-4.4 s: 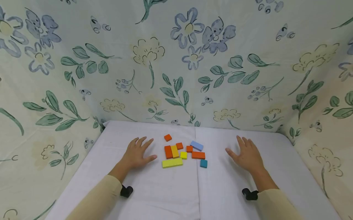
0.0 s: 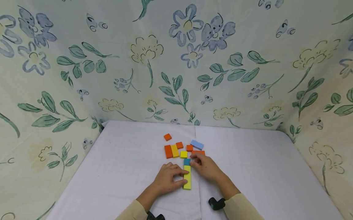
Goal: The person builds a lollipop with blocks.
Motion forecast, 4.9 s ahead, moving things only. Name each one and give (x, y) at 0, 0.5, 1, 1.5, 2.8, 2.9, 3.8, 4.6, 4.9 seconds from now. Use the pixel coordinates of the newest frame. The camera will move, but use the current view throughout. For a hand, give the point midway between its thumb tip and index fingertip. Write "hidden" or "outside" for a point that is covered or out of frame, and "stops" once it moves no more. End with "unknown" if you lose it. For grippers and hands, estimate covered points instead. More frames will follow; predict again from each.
red rectangular block: (199, 153) (199, 154) (198, 155) (194, 156) (189, 156) stops
right hand: (193, 161) (207, 154) (206, 156) (202, 158) (195, 159) (195, 159) (196, 159) (181, 156) (181, 157)

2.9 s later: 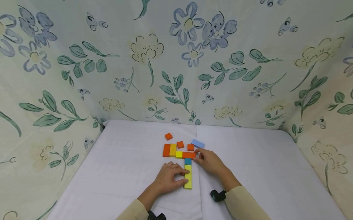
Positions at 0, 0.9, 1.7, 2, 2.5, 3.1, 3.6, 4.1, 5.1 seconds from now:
yellow square block: (179, 155) (179, 154) (178, 154) (179, 154) (184, 150) stops
right hand: (196, 158) (197, 158) (182, 156) (181, 156) (187, 152) (189, 149) (188, 149) (188, 149) (193, 145)

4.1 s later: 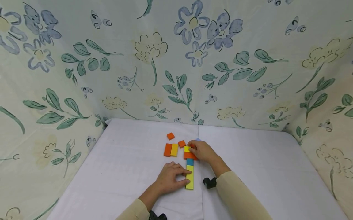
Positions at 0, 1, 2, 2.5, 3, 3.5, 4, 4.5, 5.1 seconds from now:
light blue rectangular block: (199, 140) (199, 140) (199, 140) (199, 140) (199, 140) (199, 140) (204, 143) (202, 145) (201, 147)
right hand: (191, 149) (195, 145) (199, 148) (197, 149) (197, 150) (197, 150) (209, 142) (206, 144) (204, 147)

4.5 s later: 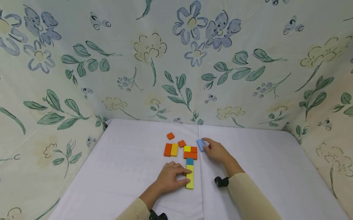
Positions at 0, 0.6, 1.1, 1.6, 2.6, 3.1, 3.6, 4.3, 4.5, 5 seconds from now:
amber rectangular block: (174, 150) (174, 150) (174, 150) (174, 150) (174, 150) (175, 150) (177, 155) (180, 150) (181, 148) (181, 146)
left hand: (194, 177) (194, 177) (194, 177) (194, 177) (188, 166) (175, 148) (178, 153) (181, 149) (181, 147) (182, 145)

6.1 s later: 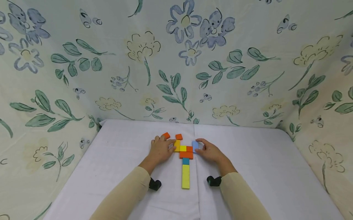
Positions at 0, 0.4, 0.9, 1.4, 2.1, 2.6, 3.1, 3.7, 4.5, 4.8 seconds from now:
red square block: (166, 136) (166, 136) (166, 136) (166, 136) (168, 139) (169, 139) (179, 138) (187, 142) stops
left hand: (178, 145) (178, 145) (165, 139) (167, 136) (169, 139) (170, 139) (181, 139) (189, 142) stops

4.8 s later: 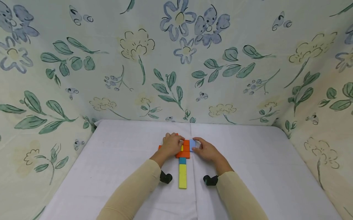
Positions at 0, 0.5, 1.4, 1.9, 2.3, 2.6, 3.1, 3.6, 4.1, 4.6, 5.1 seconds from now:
red square block: hidden (176, 136) (171, 135) (169, 134) (174, 134) (179, 139) (180, 142) stops
left hand: (186, 141) (181, 137) (170, 135) (171, 135) (175, 134) (181, 139) (181, 142) (177, 143) (176, 143) (172, 141) (163, 151)

